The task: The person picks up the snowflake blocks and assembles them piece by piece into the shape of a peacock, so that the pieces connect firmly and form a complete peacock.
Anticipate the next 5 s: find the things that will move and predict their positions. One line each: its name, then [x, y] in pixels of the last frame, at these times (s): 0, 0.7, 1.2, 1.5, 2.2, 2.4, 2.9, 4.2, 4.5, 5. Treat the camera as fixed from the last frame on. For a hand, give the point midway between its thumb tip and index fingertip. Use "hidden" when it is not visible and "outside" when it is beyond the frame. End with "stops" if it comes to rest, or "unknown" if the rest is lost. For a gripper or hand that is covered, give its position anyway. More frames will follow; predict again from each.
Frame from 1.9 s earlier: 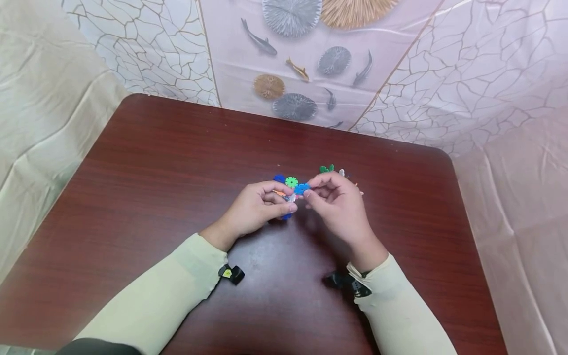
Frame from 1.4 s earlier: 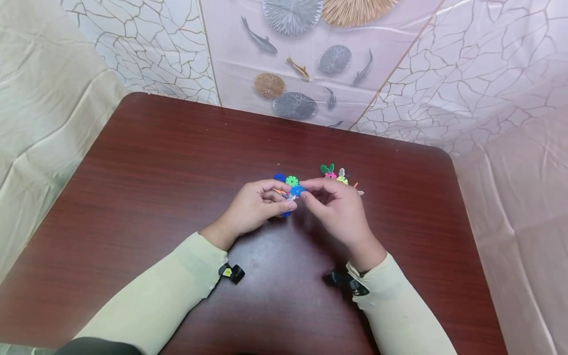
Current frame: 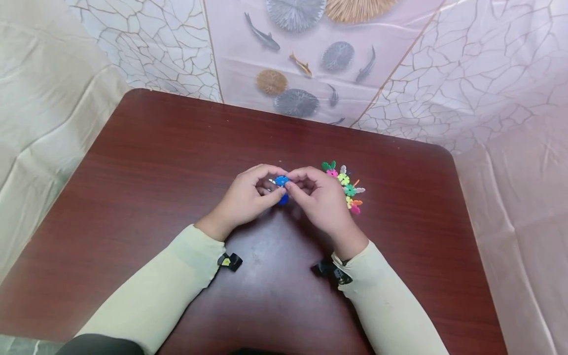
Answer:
light blue snowflake block: [281, 181] [281, 182] [280, 181] [277, 174] [275, 169] [276, 170] [284, 175] [294, 179] stops
pink snowflake block: hidden hidden hidden [293, 189] [297, 200] [295, 194] [300, 178] [307, 180] stops
left hand: [293, 184] [291, 187] [290, 185] [284, 177] [280, 174] [280, 174] [288, 179] [299, 185] stops
right hand: [291, 182] [291, 183] [290, 181] [299, 186] [301, 201] [300, 192] [306, 173] [301, 179] stops

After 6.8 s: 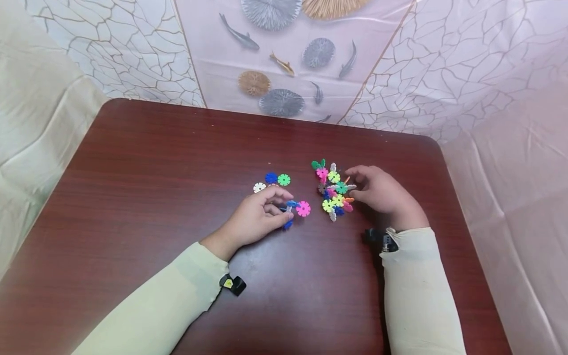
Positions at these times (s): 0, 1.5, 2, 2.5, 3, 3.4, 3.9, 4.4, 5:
pink snowflake block: [304, 209] [304, 210] [304, 210] [304, 209] [303, 209] [304, 209] [303, 209] [304, 206] [299, 197]
large multicolored snowflake block assembly: [333, 191] [324, 199] [323, 200] [325, 199] [326, 199] [327, 199] [325, 200] [321, 201] [315, 200]
left hand: [299, 207] [299, 209] [299, 208] [299, 208] [299, 208] [299, 208] [299, 208] [299, 206] [293, 197]
right hand: [352, 185] [326, 186] [327, 185] [330, 186] [334, 189] [335, 192] [334, 194] [333, 200] [324, 198]

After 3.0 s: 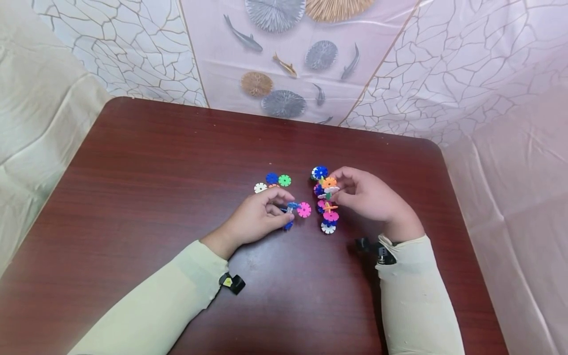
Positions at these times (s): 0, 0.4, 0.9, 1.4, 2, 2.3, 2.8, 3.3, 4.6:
light blue snowflake block: [293, 205] [293, 205] [293, 205] [293, 202] [287, 195] stops
pink snowflake block: [304, 210] [304, 210] [304, 209] [304, 207] [299, 198] stops
large multicolored snowflake block assembly: [327, 200] [328, 200] [325, 202] [322, 202] [315, 201] stops
left hand: [300, 209] [300, 209] [300, 209] [300, 207] [294, 197] stops
right hand: [334, 191] [336, 193] [335, 196] [333, 201] [324, 199] [323, 199] stops

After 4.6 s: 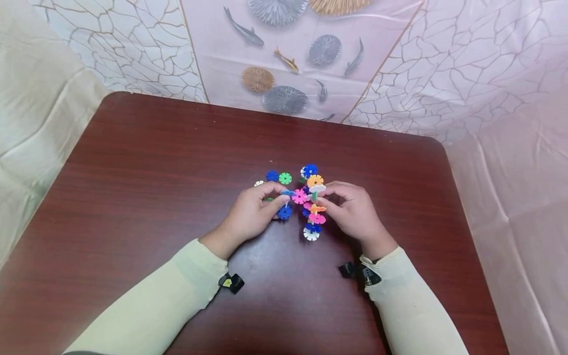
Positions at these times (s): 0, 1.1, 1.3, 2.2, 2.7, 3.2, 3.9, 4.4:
small dark blue and white snowflake block assembly: [285, 211] [287, 214] [291, 211] [300, 207] [303, 208] [303, 207] [298, 205] [297, 206]
light blue snowflake block: [288, 193] [290, 195] [293, 194] [300, 194] [301, 194] [302, 191] hidden hidden
pink snowflake block: [300, 196] [300, 198] [305, 195] [312, 195] stops
large multicolored snowflake block assembly: [312, 201] [313, 203] [315, 201] [322, 199] [323, 199] [324, 197] [317, 204] [315, 205]
left hand: [296, 197] [297, 197] [301, 196] [309, 198] [312, 201] [315, 195] [313, 190] [312, 190]
right hand: [320, 198] [321, 199] [324, 196] [331, 196] stops

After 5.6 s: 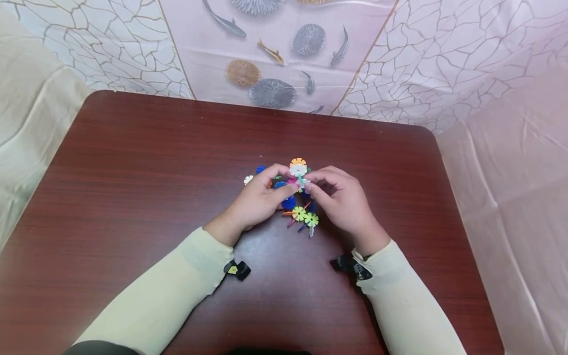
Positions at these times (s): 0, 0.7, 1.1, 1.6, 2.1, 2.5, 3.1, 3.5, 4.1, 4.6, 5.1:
small dark blue and white snowflake block assembly: [288, 202] [289, 195] [294, 195] [292, 188] [291, 181] hidden hidden hidden hidden hidden [290, 195]
large multicolored snowflake block assembly: [303, 201] [304, 202] [305, 202] [314, 187] [317, 180] [300, 180] [297, 180] [298, 181] [300, 180] [299, 187] [305, 190]
left hand: [303, 183] [292, 174] [294, 177] [290, 173] [290, 167] [293, 172] [295, 175] [296, 178] [289, 163] stops
right hand: [309, 183] [328, 201] [318, 203] [328, 187] [331, 179] [315, 182] [312, 182] [312, 182] [313, 178] [308, 180] [308, 180]

